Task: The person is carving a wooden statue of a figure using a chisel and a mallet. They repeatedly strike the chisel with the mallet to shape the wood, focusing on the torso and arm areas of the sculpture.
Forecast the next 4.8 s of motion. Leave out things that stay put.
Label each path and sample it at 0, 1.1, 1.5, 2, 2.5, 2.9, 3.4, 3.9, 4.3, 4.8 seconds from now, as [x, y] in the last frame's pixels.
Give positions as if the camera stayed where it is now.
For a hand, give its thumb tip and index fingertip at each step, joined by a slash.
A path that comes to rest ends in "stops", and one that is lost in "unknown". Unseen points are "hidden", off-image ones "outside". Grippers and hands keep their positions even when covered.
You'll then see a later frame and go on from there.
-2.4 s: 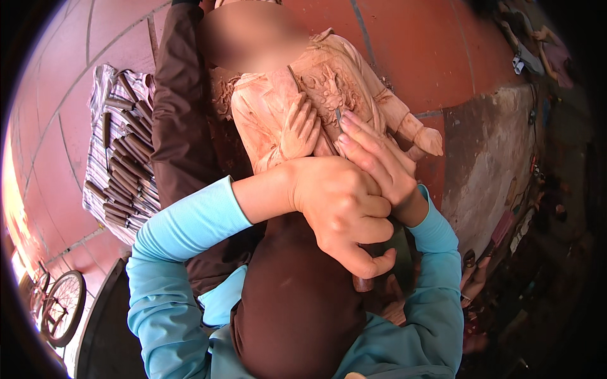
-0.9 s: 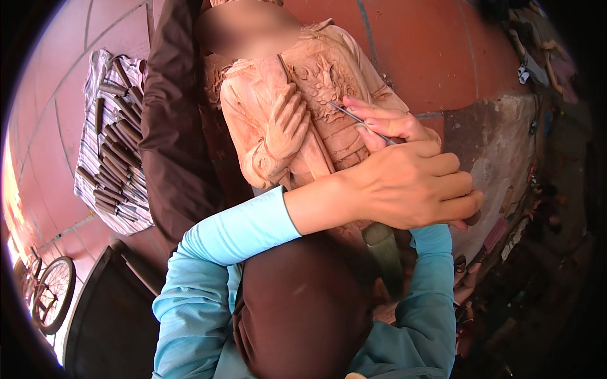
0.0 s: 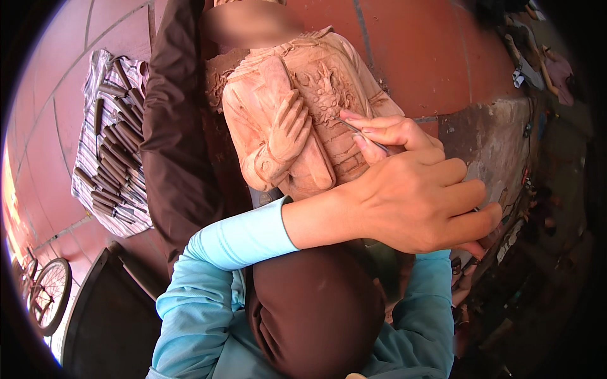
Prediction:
thin chisel with wooden handle: [391, 153] [380, 171] [349, 176] [350, 176] [351, 175] [348, 175] [348, 181] [342, 172] [377, 170] [383, 155]
left hand: [472, 246]/[483, 204] [422, 246]/[442, 244] [400, 256]/[375, 246] [404, 259]/[371, 251] [405, 258]/[373, 250] [402, 255]/[368, 250] [390, 257]/[358, 252] [393, 256]/[361, 248] [410, 241]/[429, 242] [438, 227]/[455, 213]
right hand: [363, 148]/[369, 133] [355, 152]/[368, 144] [337, 148]/[346, 148] [336, 152]/[342, 146] [338, 148]/[343, 146] [334, 148]/[341, 145] [336, 149]/[349, 156] [334, 146]/[342, 145] [345, 142]/[358, 138] [357, 139]/[363, 130]

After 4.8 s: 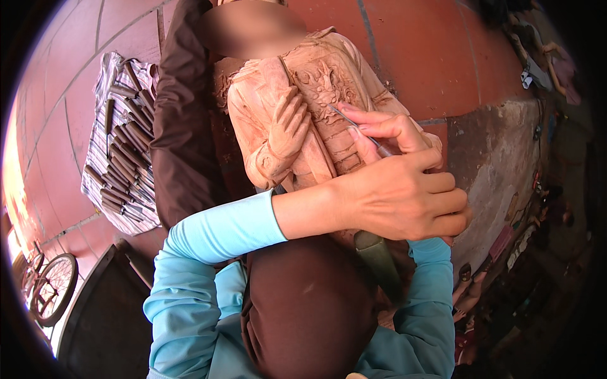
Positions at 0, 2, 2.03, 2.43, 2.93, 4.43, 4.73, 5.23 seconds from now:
thin chisel with wooden handle: [383, 152] [385, 148] [385, 148] [380, 149] [386, 150] [385, 144] [384, 138] [385, 150]
left hand: [442, 226]/[459, 211] [458, 232]/[474, 212] [458, 232]/[474, 212] [450, 240]/[467, 220] [471, 228]/[486, 199] [455, 228]/[472, 195] [472, 223]/[480, 181] [447, 212]/[464, 192]
right hand: [356, 136]/[361, 127] [374, 129]/[361, 124] [373, 129]/[360, 125] [380, 132]/[359, 126] [383, 144]/[367, 137] [362, 133]/[361, 124] [359, 130]/[359, 119] [372, 151]/[376, 137]

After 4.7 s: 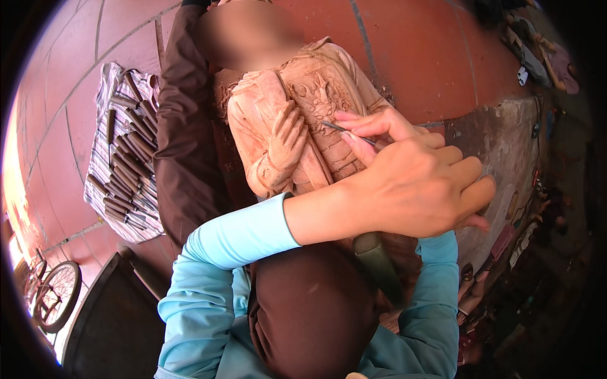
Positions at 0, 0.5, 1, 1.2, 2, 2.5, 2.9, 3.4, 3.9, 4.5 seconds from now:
thin chisel with wooden handle: [379, 148] [381, 158] [374, 152] [371, 147] [366, 147] [365, 149] [352, 160] [342, 168] [347, 181] [355, 156]
olive-green wooden mallet: [378, 264] [378, 264] [377, 264] [382, 262] [483, 225] [468, 224] [452, 255] [426, 266] [435, 266] [464, 243]
left hand: [466, 226]/[473, 186] [442, 216]/[458, 196] [442, 216]/[458, 186] [444, 215]/[462, 181] [439, 198]/[455, 182] [428, 189]/[446, 183] [408, 218]/[418, 221] [389, 237]/[388, 239] [402, 255]/[410, 239] [435, 244]/[449, 221]
right hand: [355, 140]/[356, 129] [369, 160]/[372, 146] [376, 288]/[397, 264] [381, 287]/[402, 266] [443, 189]/[477, 176] [438, 187]/[469, 180] [442, 193]/[462, 204] [438, 202]/[453, 221] [435, 207]/[458, 224] [433, 196]/[464, 191]

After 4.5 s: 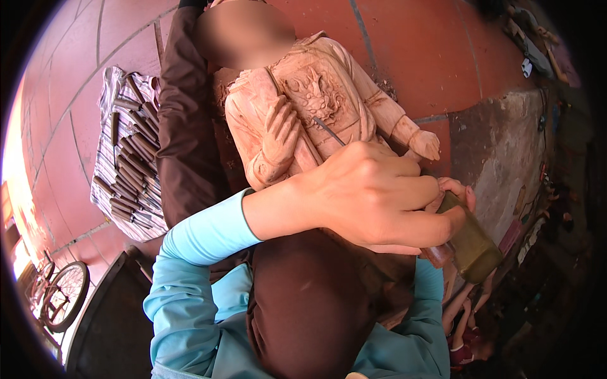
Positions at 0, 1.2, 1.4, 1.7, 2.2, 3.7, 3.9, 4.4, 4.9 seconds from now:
thin chisel with wooden handle: [348, 149] [366, 145] [364, 135] [361, 129] [357, 135] [335, 160] [331, 160] [343, 161] [346, 153]
olive-green wooden mallet: [468, 239] [483, 235] [483, 226] [486, 229] [485, 226] [422, 251] [416, 253] [428, 251] [446, 251]
left hand: [434, 240]/[448, 215] [439, 193]/[457, 187] [442, 181]/[463, 170] [437, 173]/[471, 152] [437, 181]/[456, 174] [383, 249]/[387, 238] [375, 253]/[379, 249] [397, 236]/[413, 242] [405, 222]/[421, 227]
right hand: [437, 189]/[468, 184] [432, 187]/[475, 172] [435, 177]/[477, 167] [449, 178]/[482, 171] [446, 171]/[476, 167] [439, 181]/[452, 208] [434, 182]/[446, 206] [435, 180]/[453, 205] [438, 182]/[464, 198]

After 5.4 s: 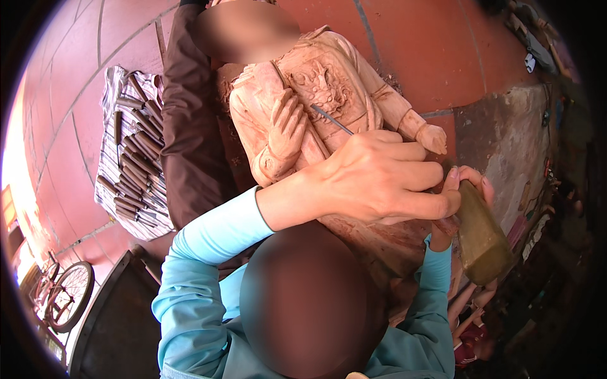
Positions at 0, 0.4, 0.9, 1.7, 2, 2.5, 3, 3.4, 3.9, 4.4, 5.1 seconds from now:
thin chisel with wooden handle: [356, 136] [350, 141] [358, 154] [353, 146] [343, 141] [300, 158] [355, 158] [357, 143] [353, 145] [356, 160] [359, 137]
olive-green wooden mallet: [479, 232] [464, 232] [442, 236] [458, 232] [458, 233] [450, 229] [462, 231] [465, 236] [451, 230] [454, 237] [459, 240]
left hand: [426, 198]/[445, 199] [421, 209]/[437, 208] [400, 205]/[416, 216] [427, 248]/[434, 217] [416, 250]/[426, 222] [326, 244]/[282, 224] [419, 229]/[431, 228] [429, 201]/[446, 203] [409, 203]/[430, 206] [413, 220]/[433, 224] [432, 199]/[452, 194]
right hand: [451, 169]/[477, 170] [452, 169]/[477, 180] [439, 167]/[460, 184] [438, 167]/[466, 181] [438, 167]/[465, 182] [435, 166]/[461, 179] [438, 167]/[468, 178] [438, 169]/[469, 180] [445, 165]/[470, 183] [443, 169]/[470, 186] [440, 173]/[470, 186]

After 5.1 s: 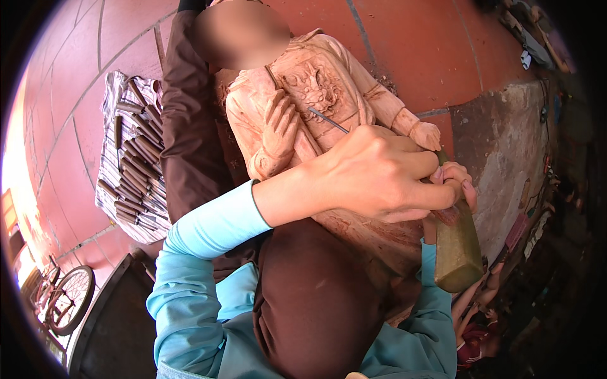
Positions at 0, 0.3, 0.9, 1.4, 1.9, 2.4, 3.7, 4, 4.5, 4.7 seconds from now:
thin chisel with wooden handle: [352, 135] [352, 140] [351, 137] [343, 142] [323, 152] [330, 161] [269, 179] [273, 188] [382, 163] [348, 153]
left hand: [426, 194]/[446, 188] [413, 189]/[438, 191] [428, 186]/[447, 192] [404, 207]/[421, 210] [362, 229]/[365, 229] [381, 251]/[386, 234] [323, 178]/[307, 145] [330, 177]/[322, 149] [411, 240]/[410, 235] [406, 247]/[376, 229]

